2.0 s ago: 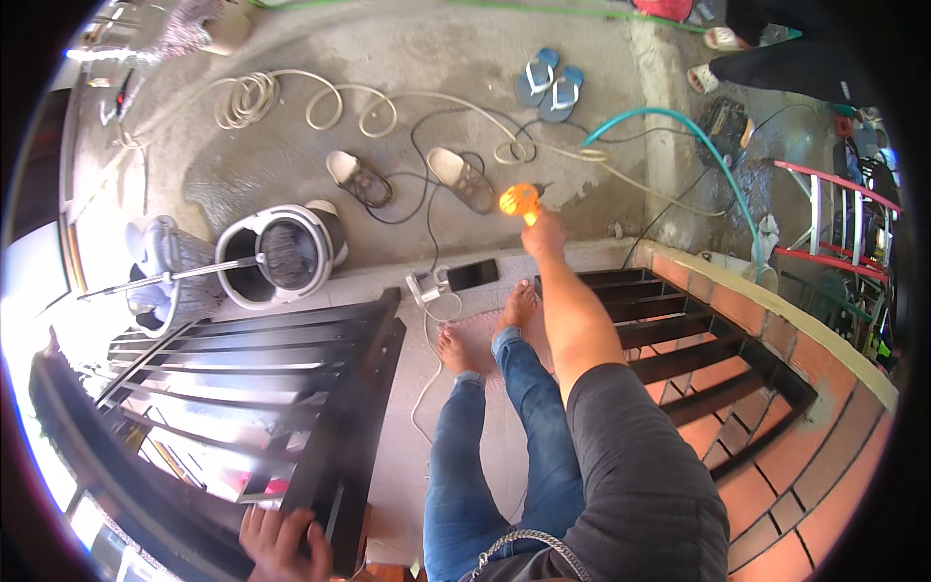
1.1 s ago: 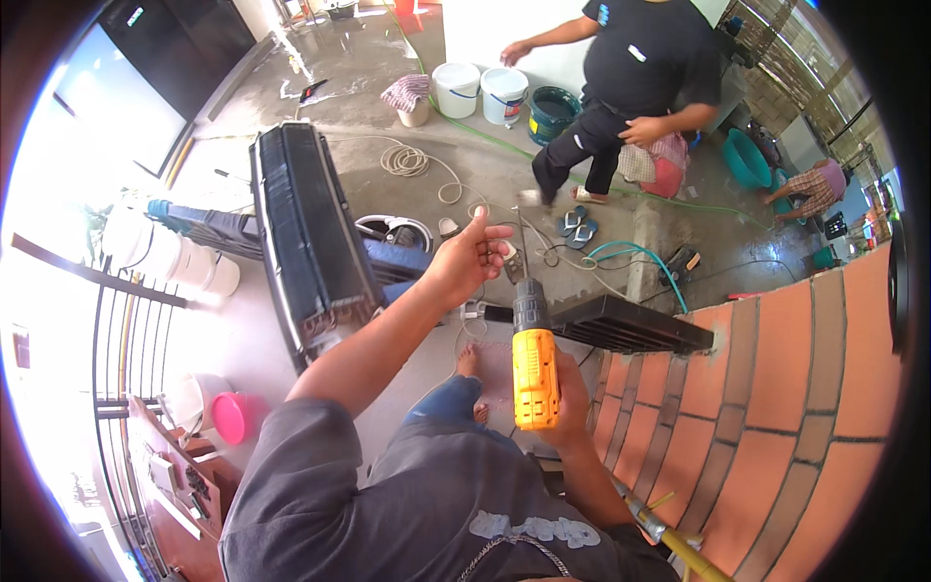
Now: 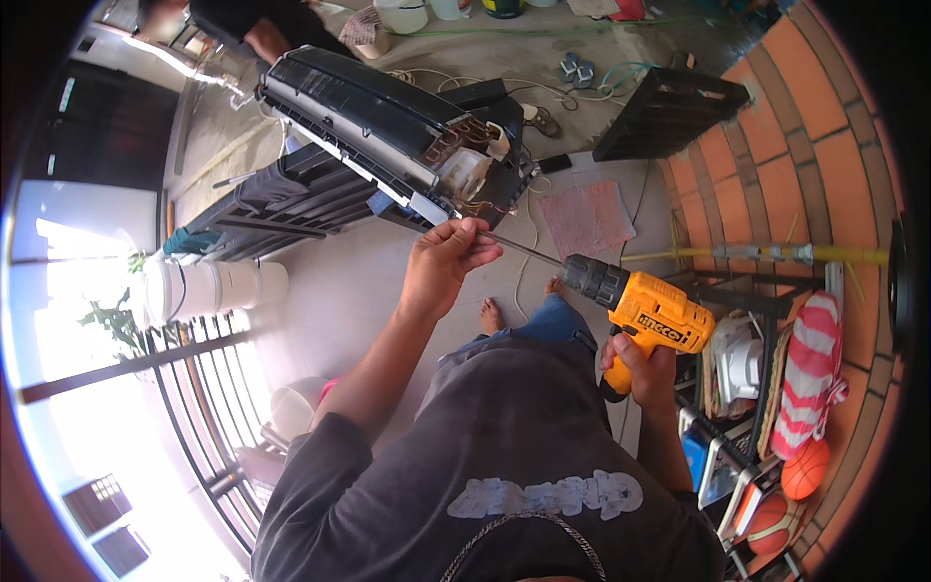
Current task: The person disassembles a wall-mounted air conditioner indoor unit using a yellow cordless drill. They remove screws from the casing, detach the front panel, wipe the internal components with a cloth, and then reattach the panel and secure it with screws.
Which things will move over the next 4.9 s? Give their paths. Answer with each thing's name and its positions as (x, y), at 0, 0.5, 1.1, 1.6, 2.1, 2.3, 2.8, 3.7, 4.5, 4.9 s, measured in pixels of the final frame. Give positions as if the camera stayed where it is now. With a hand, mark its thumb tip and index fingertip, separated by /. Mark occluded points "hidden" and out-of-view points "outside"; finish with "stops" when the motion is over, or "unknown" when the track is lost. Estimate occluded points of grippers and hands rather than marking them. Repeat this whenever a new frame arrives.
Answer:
yellow cordless drill: (647, 311) (619, 278) (570, 222) (566, 217) (560, 222) (557, 225) (553, 228) (549, 228) (549, 226) (557, 228)
left hand: (465, 221)/(482, 226) (485, 184)/(501, 192) (427, 155)/(417, 140) (430, 166)/(427, 144) (433, 161)/(431, 140) (433, 162)/(431, 142) (432, 163)/(429, 146) (433, 165)/(430, 146) (435, 165)/(432, 147) (420, 159)/(422, 141)
right hand: (619, 337)/(619, 318) (596, 292)/(587, 285) (551, 232)/(541, 229) (547, 228)/(538, 226) (541, 231)/(532, 230) (538, 234)/(528, 233) (531, 235)/(525, 240) (528, 234)/(523, 238) (529, 232)/(523, 237) (539, 238)/(529, 233)

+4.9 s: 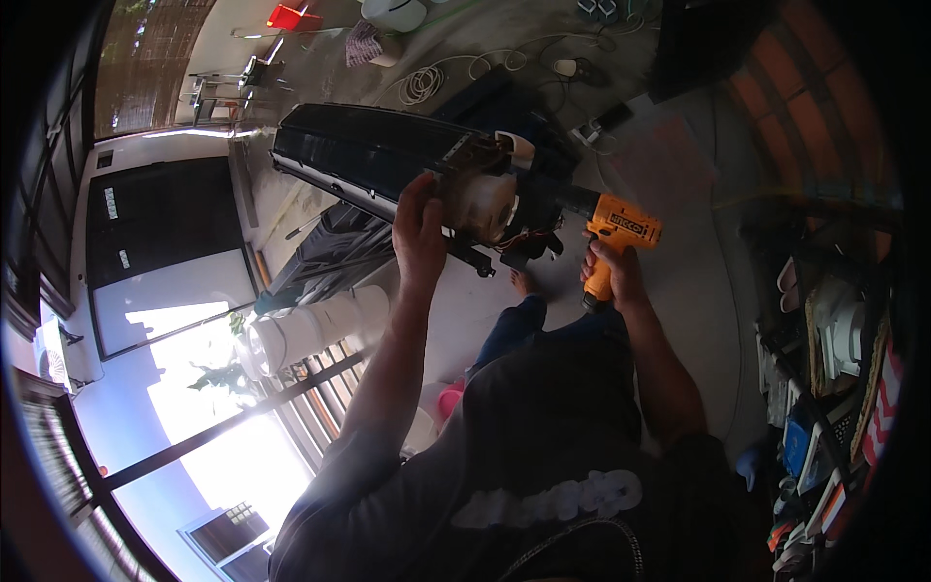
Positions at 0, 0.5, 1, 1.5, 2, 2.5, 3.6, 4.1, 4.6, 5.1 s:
yellow cordless drill: (617, 224) (644, 304) (402, 246) (360, 181) (261, 52) (291, 57) (327, 41) (333, 41) (335, 35) (332, 33)
left hand: (434, 204)/(430, 182) (323, 236)/(330, 220) (288, 241)/(292, 226) (260, 185)/(265, 174) (284, 126)/(286, 123) (320, 135)/(321, 131) (310, 143)/(332, 135) (312, 140)/(321, 129) stops
right hand: (597, 244)/(588, 235) (596, 326)/(605, 286) (393, 281)/(392, 260) (362, 209)/(358, 194) (258, 82)/(275, 66) (281, 75)/(296, 66) (318, 59)/(336, 52) (321, 56)/(343, 49) stops

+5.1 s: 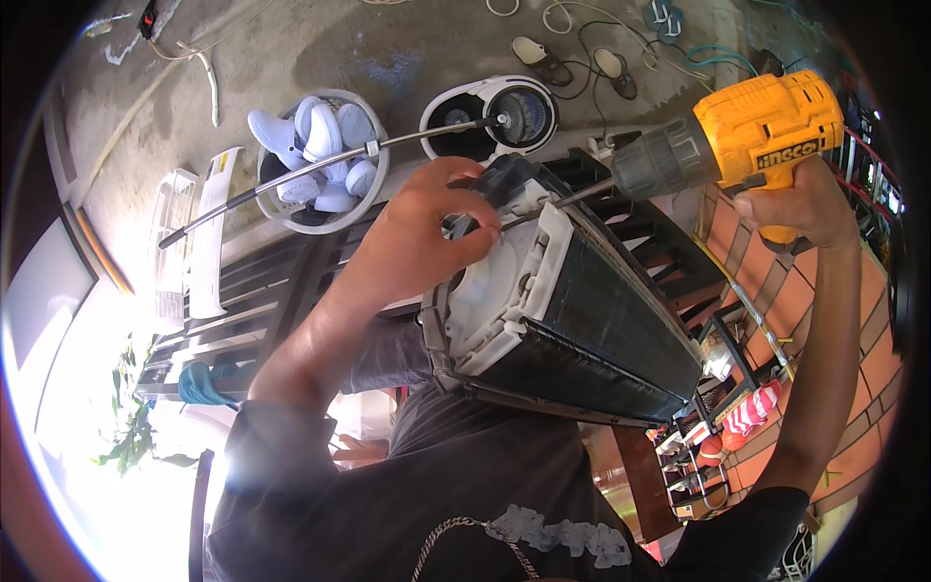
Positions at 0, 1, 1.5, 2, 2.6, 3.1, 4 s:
yellow cordless drill: (756, 137) (774, 140) (752, 122) (713, 85) (688, 87) (682, 90) (711, 103)
left hand: (485, 238)/(490, 227) (483, 211)/(492, 204) (483, 224)/(492, 219) (481, 232)/(490, 228) (477, 235)/(492, 224) (478, 234)/(491, 222) (477, 257)/(485, 223)
right hand: (745, 209)/(726, 153) (751, 213)/(737, 167) (741, 199)/(721, 150) (735, 162)/(710, 108) (719, 150)/(659, 73) (712, 144)/(663, 82) (726, 171)/(679, 103)

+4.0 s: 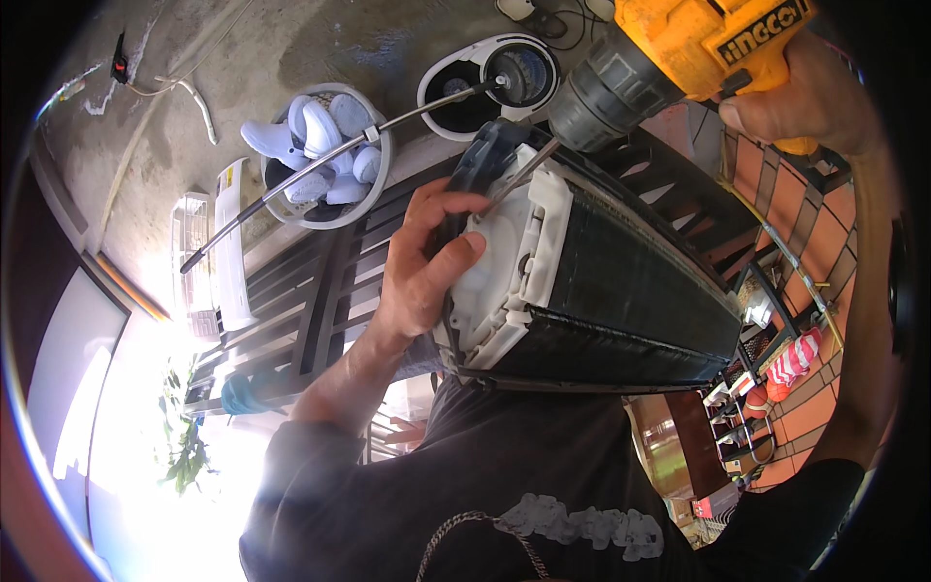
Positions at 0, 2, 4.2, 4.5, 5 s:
yellow cordless drill: (706, 41) (788, 466) (493, 459) (516, 476) (555, 479)
left hand: (472, 249)/(478, 208) (356, 229)/(344, 163) (552, 439)/(554, 438) (590, 453)/(586, 450) (599, 478)/(595, 474)
right hand: (736, 122)/(668, 45) (773, 450)/(787, 426) (501, 456)/(497, 452) (516, 471)/(515, 471) (544, 474)/(550, 473)

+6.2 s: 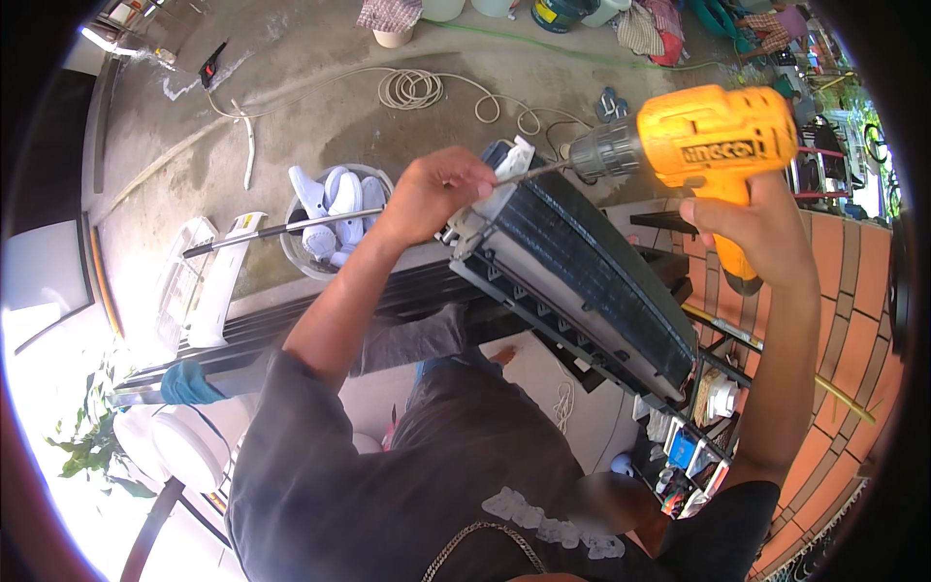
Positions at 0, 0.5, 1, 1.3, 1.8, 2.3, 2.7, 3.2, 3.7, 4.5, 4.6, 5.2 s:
yellow cordless drill: (706, 143) (625, 89) (627, 93) (615, 86) (609, 83) (606, 83) (608, 84) (605, 83) (725, 147) (563, 580) (536, 578) (477, 555)
left hand: (486, 192)/(491, 181) (475, 207)/(481, 200) (469, 206)/(482, 201) (464, 212)/(474, 207) (464, 211)/(474, 203) (503, 265)/(484, 198) (506, 256)/(484, 196) (501, 253)/(481, 195) (478, 226)/(450, 182) (622, 414)/(639, 401) (579, 463)/(594, 457) (549, 468)/(557, 460)
right hand: (690, 211)/(687, 174) (634, 138)/(621, 116) (639, 143)/(618, 115) (632, 137)/(614, 121) (626, 136)/(606, 119) (616, 142)/(611, 134) (618, 144)/(613, 138) (612, 146)/(609, 141) (672, 172)/(660, 164) (552, 567)/(557, 558) (523, 563)/(527, 557) (451, 533)/(461, 544)

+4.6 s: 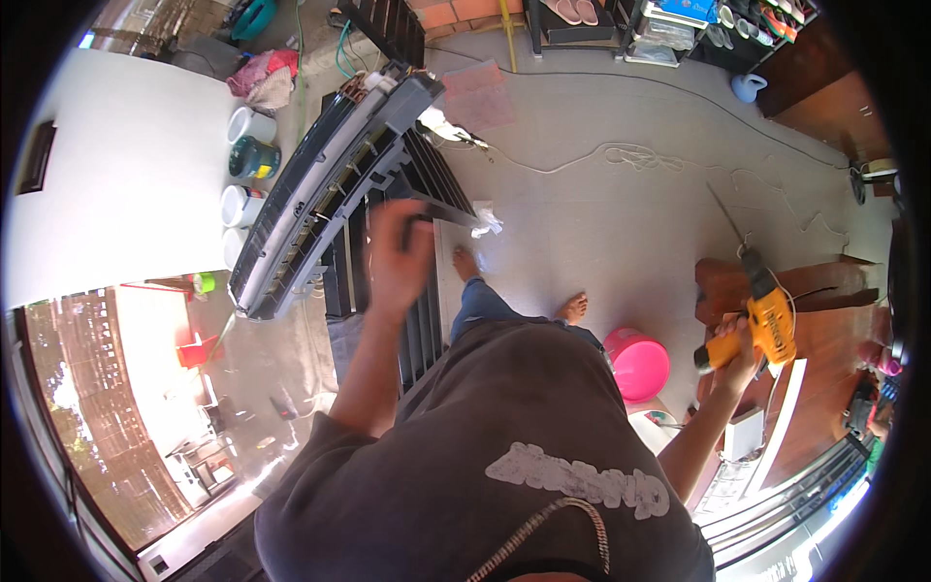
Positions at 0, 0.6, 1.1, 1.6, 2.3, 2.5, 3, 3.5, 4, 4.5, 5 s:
yellow cordless drill: (767, 320) (725, 374) (723, 398) stops
gray and yellow cloth: (346, 343) hidden hidden (353, 344) (354, 353) (322, 359) (275, 326) (489, 194) (450, 148) (439, 129) (440, 127)
left hand: (423, 241)/(414, 222) (531, 247)/(534, 230) (442, 266)/(443, 256) (375, 367)/(363, 361) (342, 364)/(342, 364) (291, 354)/(298, 349) (279, 309)/(286, 309) (425, 211)/(416, 186) (402, 125)/(390, 89) (397, 124)/(390, 92) (394, 126)/(385, 91)
right hand: (742, 323)/(745, 306) (691, 383)/(718, 377) (696, 403)/(716, 404) (720, 389)/(732, 388) (679, 296)/(679, 288) (661, 311)/(657, 307) (636, 323)/(631, 320) (499, 186)/(499, 185) (427, 144)/(438, 137) (428, 146)/(438, 138) (415, 139)/(429, 153)

